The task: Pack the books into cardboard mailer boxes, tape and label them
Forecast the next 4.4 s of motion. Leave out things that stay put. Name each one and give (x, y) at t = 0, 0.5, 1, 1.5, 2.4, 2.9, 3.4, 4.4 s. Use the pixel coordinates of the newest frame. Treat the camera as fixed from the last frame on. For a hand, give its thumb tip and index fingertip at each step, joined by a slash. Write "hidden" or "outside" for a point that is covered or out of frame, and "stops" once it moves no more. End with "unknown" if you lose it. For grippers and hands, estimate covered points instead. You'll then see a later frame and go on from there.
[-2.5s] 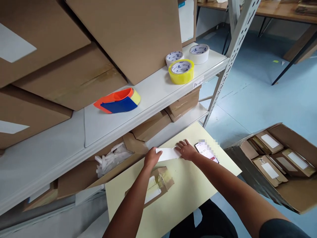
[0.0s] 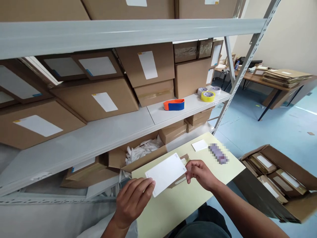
white adhesive label: (166, 174) (155, 187) (150, 198) (145, 200) (144, 197) (147, 200) (137, 194) (112, 219)
label backing paper: hidden hidden hidden hidden hidden hidden (154, 189) (147, 161)
left hand: (150, 185)/(156, 184) (142, 196)/(150, 194) (155, 198)/(156, 194) (150, 201)/(150, 198) (147, 205)/(149, 203) (150, 202)/(153, 197) (131, 193)/(135, 196) (109, 225)/(117, 221)
right hand: (188, 172)/(187, 174) (171, 178)/(174, 184) (156, 195)/(160, 201) (152, 196)/(154, 202) (154, 199)/(155, 206) (153, 198)/(155, 203) (161, 188)/(165, 193) (141, 167)/(144, 166)

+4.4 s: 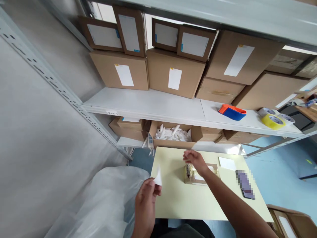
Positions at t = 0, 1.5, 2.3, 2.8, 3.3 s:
small taped cardboard box: (201, 174) (209, 171) (206, 168) (233, 177) outside
white adhesive label: (158, 178) (220, 169) (221, 170) (251, 183) outside
left hand: (153, 181)/(155, 181) (201, 172)/(202, 167) (202, 178)/(200, 164) unknown
right hand: (186, 150)/(184, 151) (220, 174)/(218, 165) (205, 179)/(207, 165) (229, 188)/(229, 180) outside

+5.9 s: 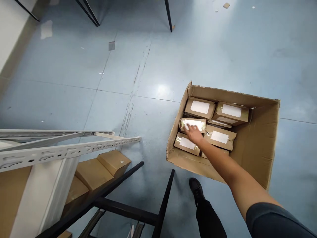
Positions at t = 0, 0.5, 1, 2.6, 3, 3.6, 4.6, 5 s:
right hand: (185, 136)/(185, 128) outside unknown

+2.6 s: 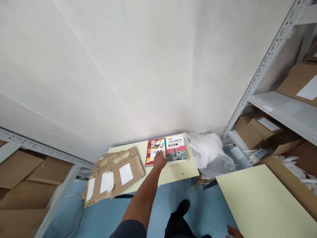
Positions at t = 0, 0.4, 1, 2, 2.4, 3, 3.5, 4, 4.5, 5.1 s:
small book with orange title: (157, 155) (160, 158) (229, 206) outside outside (273, 218) outside (276, 229) outside (261, 171)
left hand: (167, 158)/(162, 151) (160, 165)/(165, 158) (213, 198)/(220, 198) outside/(273, 232) outside/(278, 237) (267, 211)/(264, 201) outside (276, 224)/(271, 216) outside (262, 186)/(264, 175)

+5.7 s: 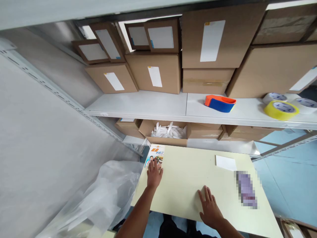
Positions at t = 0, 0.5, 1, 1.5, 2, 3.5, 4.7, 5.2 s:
orange and blue tape dispenser: (220, 103) (220, 103) (219, 102) (221, 178) (224, 184) hidden (226, 185) (226, 185)
flat cardboard mailer with white labels: hidden hidden hidden hidden hidden hidden (151, 232) (182, 185)
left hand: (161, 169)/(156, 159) (181, 207)/(180, 185) (183, 210)/(180, 185) (183, 211)/(181, 186) outside/(171, 223) unknown
right hand: (203, 214)/(199, 190) (219, 167)/(214, 160) (228, 109)/(225, 105) (227, 190)/(222, 185) (226, 200)/(225, 188) unknown

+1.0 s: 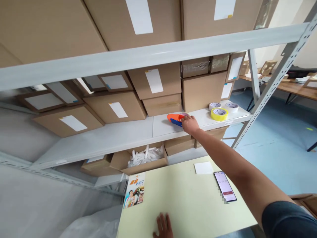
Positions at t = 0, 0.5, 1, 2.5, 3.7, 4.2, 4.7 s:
orange and blue tape dispenser: (177, 120) (203, 186) (205, 192) hidden (208, 192) stops
flat cardboard mailer with white labels: hidden hidden hidden hidden outside (168, 212) outside
left hand: outside/(168, 214) outside/(168, 214) outside unknown
right hand: (183, 124)/(181, 121) (208, 196)/(203, 193) (208, 208)/(206, 195) unknown

